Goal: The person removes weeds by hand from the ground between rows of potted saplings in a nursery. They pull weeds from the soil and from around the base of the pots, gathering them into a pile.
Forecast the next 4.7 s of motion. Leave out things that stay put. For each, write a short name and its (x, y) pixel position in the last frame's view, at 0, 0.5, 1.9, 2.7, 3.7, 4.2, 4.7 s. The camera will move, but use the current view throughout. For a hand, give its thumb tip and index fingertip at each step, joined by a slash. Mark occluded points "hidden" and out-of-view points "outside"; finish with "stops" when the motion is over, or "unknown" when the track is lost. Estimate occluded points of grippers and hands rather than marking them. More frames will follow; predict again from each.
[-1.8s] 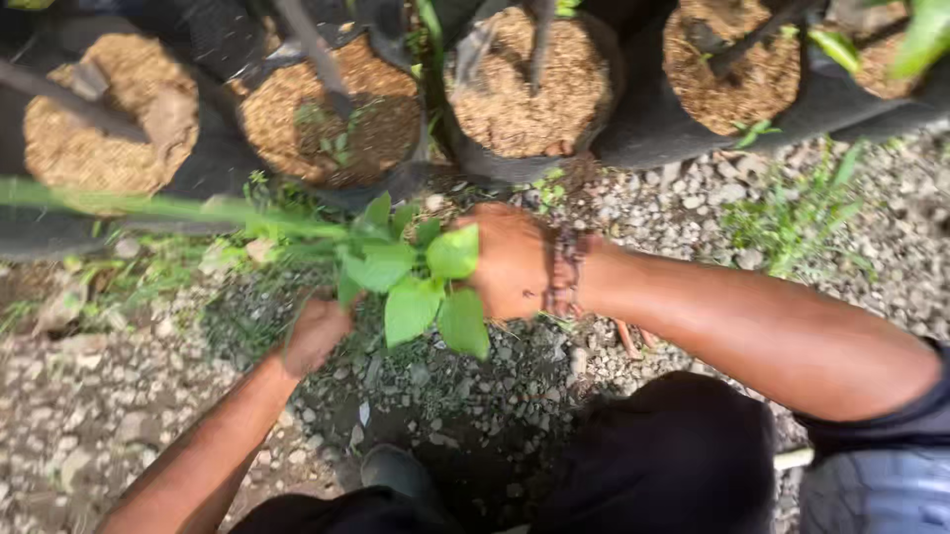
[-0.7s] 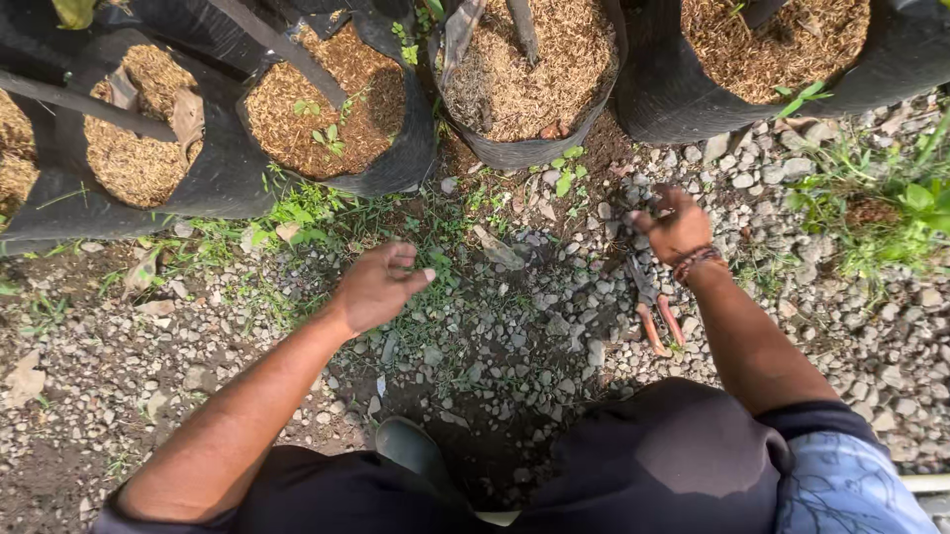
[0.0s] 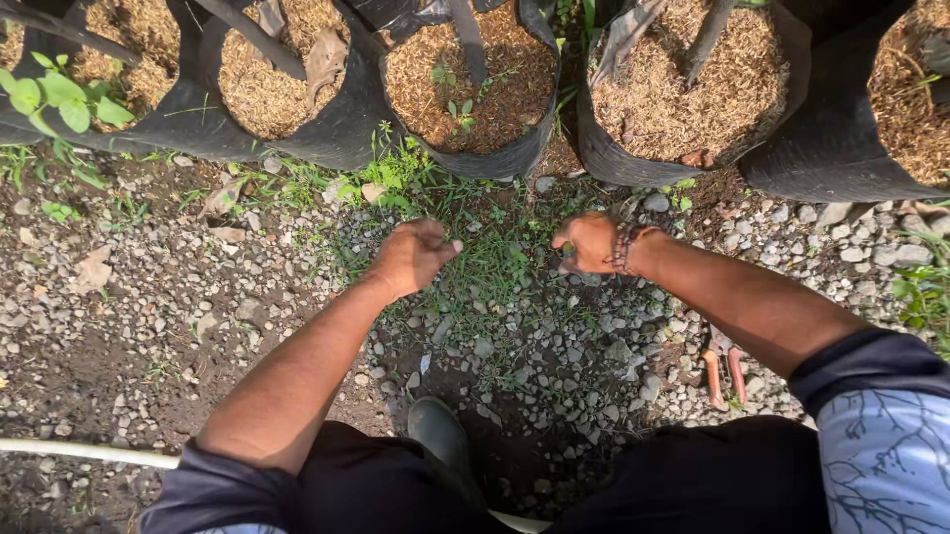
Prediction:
tuft of thin grass: hidden hidden (335, 257) (334, 226) (361, 251) (399, 313) (345, 346)
left hand: (464, 246)/(449, 238) (417, 263)/(405, 244) (329, 264)/(324, 254) (313, 250)/(313, 246) (320, 279)/(312, 262) (354, 323)/(352, 316) (353, 355)/(354, 344)
right hand: (561, 268)/(557, 247) (490, 297)/(489, 297) (391, 296)/(371, 271) (397, 239)/(399, 217) (393, 276)/(425, 256) (431, 325)/(437, 317) (388, 355)/(388, 334)

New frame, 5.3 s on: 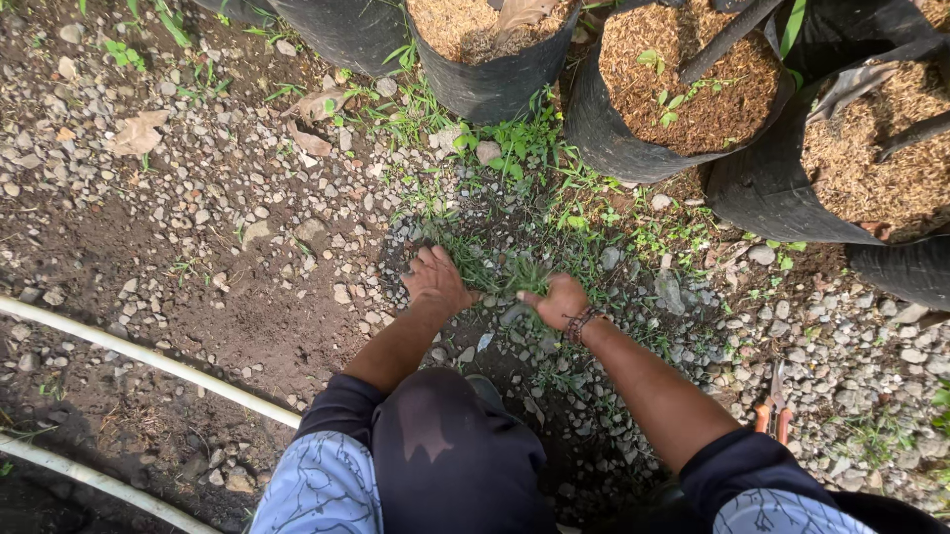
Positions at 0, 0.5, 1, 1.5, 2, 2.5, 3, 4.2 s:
tuft of thin grass: (527, 279) (469, 276) (551, 316) (666, 327) (686, 341) (705, 345) (726, 263) (757, 238)
left hand: (477, 296)/(430, 250) (452, 286)/(420, 246) (465, 291)/(438, 253) (552, 324)/(542, 315) (660, 267)/(647, 243) (696, 289)/(680, 264) (641, 270)/(627, 248) (625, 248)/(609, 228)
right hand: (517, 304)/(535, 300) (487, 283)/(473, 266) (557, 334)/(565, 306) (675, 332)/(665, 317) (680, 354)/(668, 327) (675, 348)/(679, 342) (707, 278)/(710, 277) (750, 255)/(747, 240)

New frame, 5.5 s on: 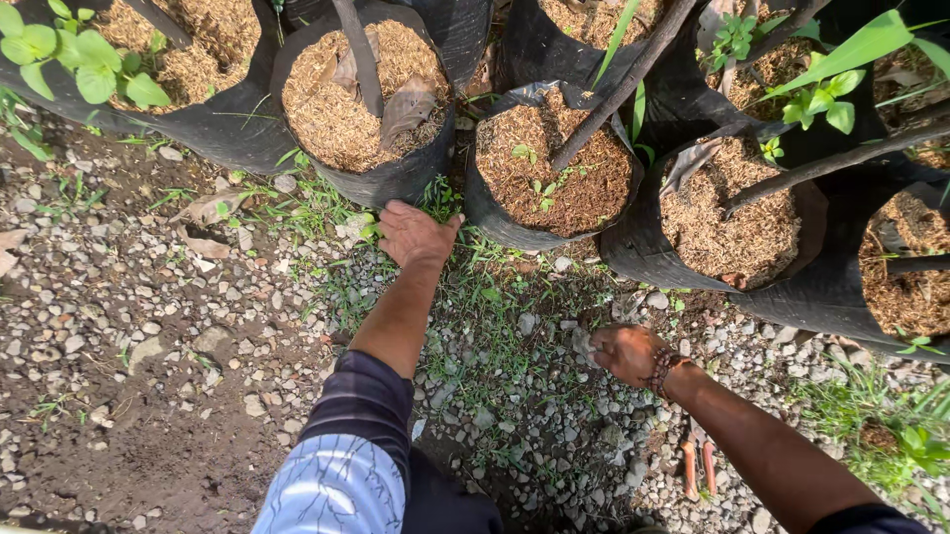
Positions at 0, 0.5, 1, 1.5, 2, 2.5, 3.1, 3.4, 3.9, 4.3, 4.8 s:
handful of small green weeds: (433, 208) (419, 222) (424, 218) (474, 260) (467, 252) (505, 263) (414, 236) (408, 230) (415, 230) (411, 217) (359, 227)
left hand: (460, 219)/(396, 211) (421, 229)/(425, 233) (439, 236)/(436, 205) (474, 266)/(469, 256) (478, 257)/(479, 243) (513, 265)/(501, 255) (439, 239)/(392, 205) (413, 229)/(395, 230) (428, 236)/(400, 217) (411, 207)/(401, 210) (348, 226)/(343, 194)
right hand: (593, 353)/(591, 342) (540, 316)/(541, 313) (542, 119)/(584, 99) (537, 267)/(538, 265) (546, 336)/(547, 333) (566, 347)/(562, 342) (536, 342)/(535, 338) (532, 342)/(529, 341) (523, 344)/(521, 340) (530, 351)/(528, 350) (505, 345)/(503, 345)

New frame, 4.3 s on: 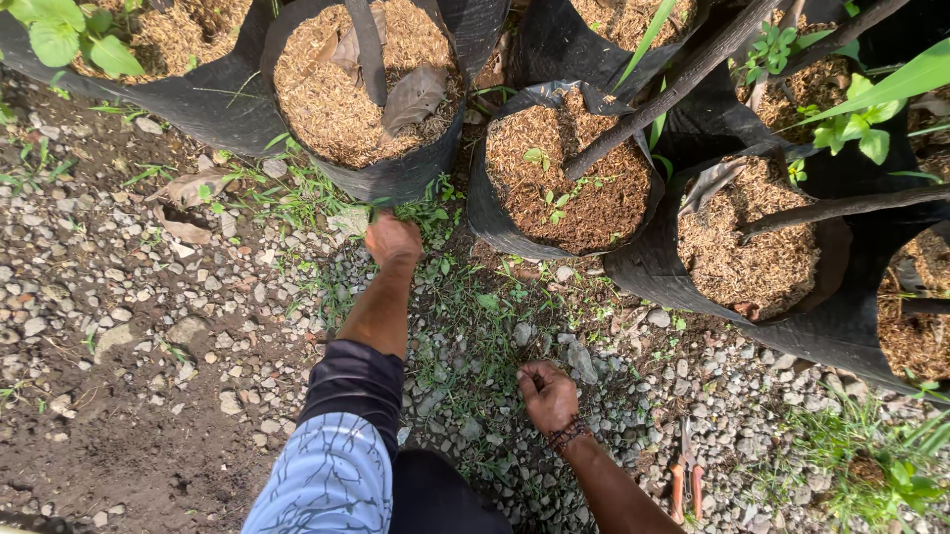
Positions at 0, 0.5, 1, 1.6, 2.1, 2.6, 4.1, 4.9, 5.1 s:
handful of small green weeds: (404, 214) (332, 222) (290, 204) (278, 216) (288, 226) (289, 205) (303, 214) (326, 353) (343, 359)
left hand: (404, 212)/(393, 215) (334, 231)/(329, 195) (284, 209)/(296, 173) (281, 213)/(278, 230) (271, 222)/(303, 193) (275, 199)/(291, 168) (317, 229)/(299, 214) (345, 371)/(303, 339) (336, 378)/(305, 345)
right hand: (523, 376)/(521, 373) (496, 368)/(494, 367) (469, 363)/(469, 362) (463, 365)/(461, 364) (467, 362)/(465, 360) (472, 366)/(470, 365) (465, 365)/(464, 365) (447, 392)/(447, 386) (452, 402)/(453, 396)

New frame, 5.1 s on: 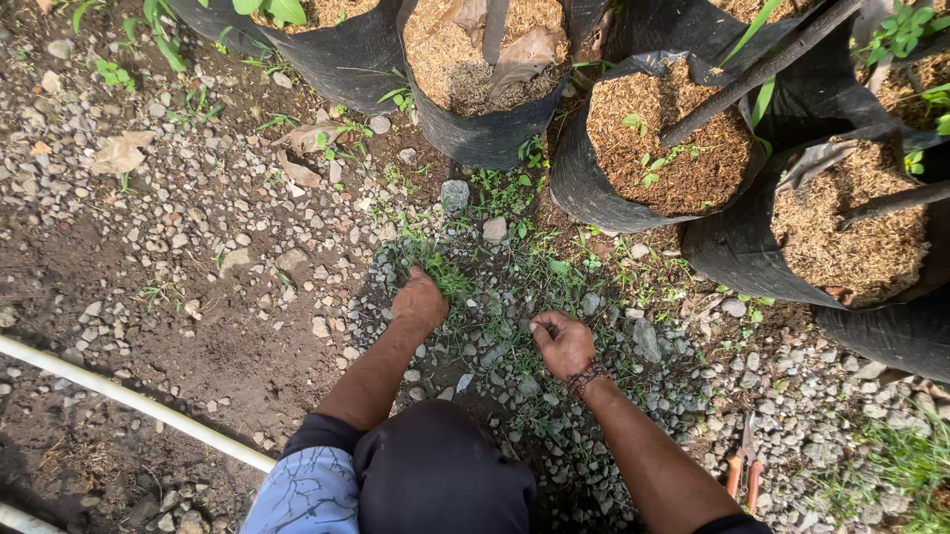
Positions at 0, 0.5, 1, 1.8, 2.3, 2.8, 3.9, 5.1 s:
handful of small green weeds: (444, 276) (490, 315) (474, 234) (514, 286) (748, 377) (946, 477) (946, 477) hidden
left hand: (433, 296)/(409, 264) (468, 287)/(471, 271) (455, 220)/(446, 190) (508, 300)/(504, 292) (572, 338)/(575, 318) (453, 302)/(433, 289) (434, 335)/(377, 273) (429, 323)/(374, 262)
right hand: (534, 327)/(535, 324) (540, 327)/(540, 324) (544, 320)/(544, 318) (522, 300)/(526, 291) (759, 392)/(755, 374) (672, 343)/(684, 335) (559, 305)/(562, 296) (533, 269)/(534, 273)

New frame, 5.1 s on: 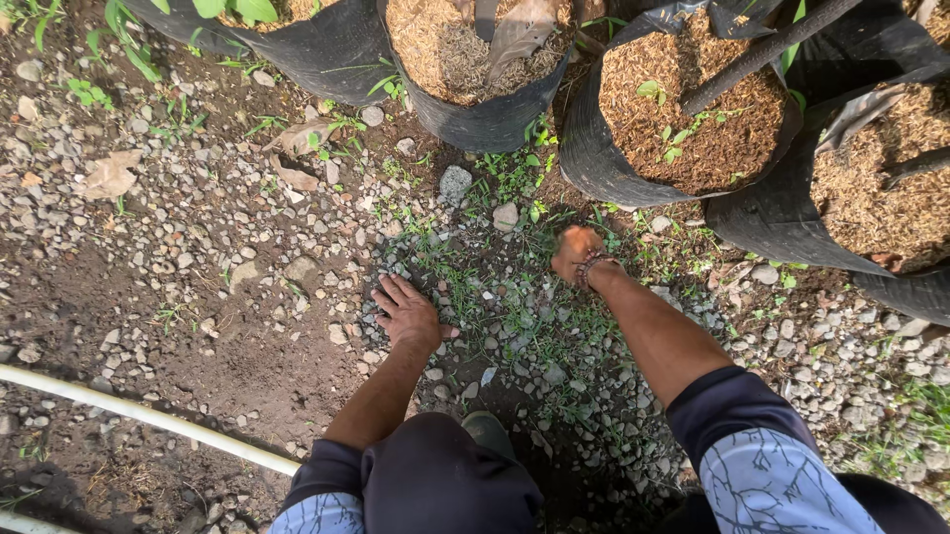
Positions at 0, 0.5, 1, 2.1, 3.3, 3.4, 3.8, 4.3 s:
left hand: (456, 333)/(393, 275) (453, 330)/(388, 273) (448, 334)/(383, 278) (447, 331)/(446, 335) (427, 307)/(433, 291) (437, 317)/(444, 296) (418, 292)/(422, 291) (422, 312)/(421, 296)
right hand: (558, 264)/(559, 268) (525, 245)/(531, 235) (514, 253)/(521, 245) (473, 359)/(469, 333) (487, 283)/(475, 270) (501, 264)/(501, 247) (492, 313)/(502, 298) (459, 291)/(447, 282)

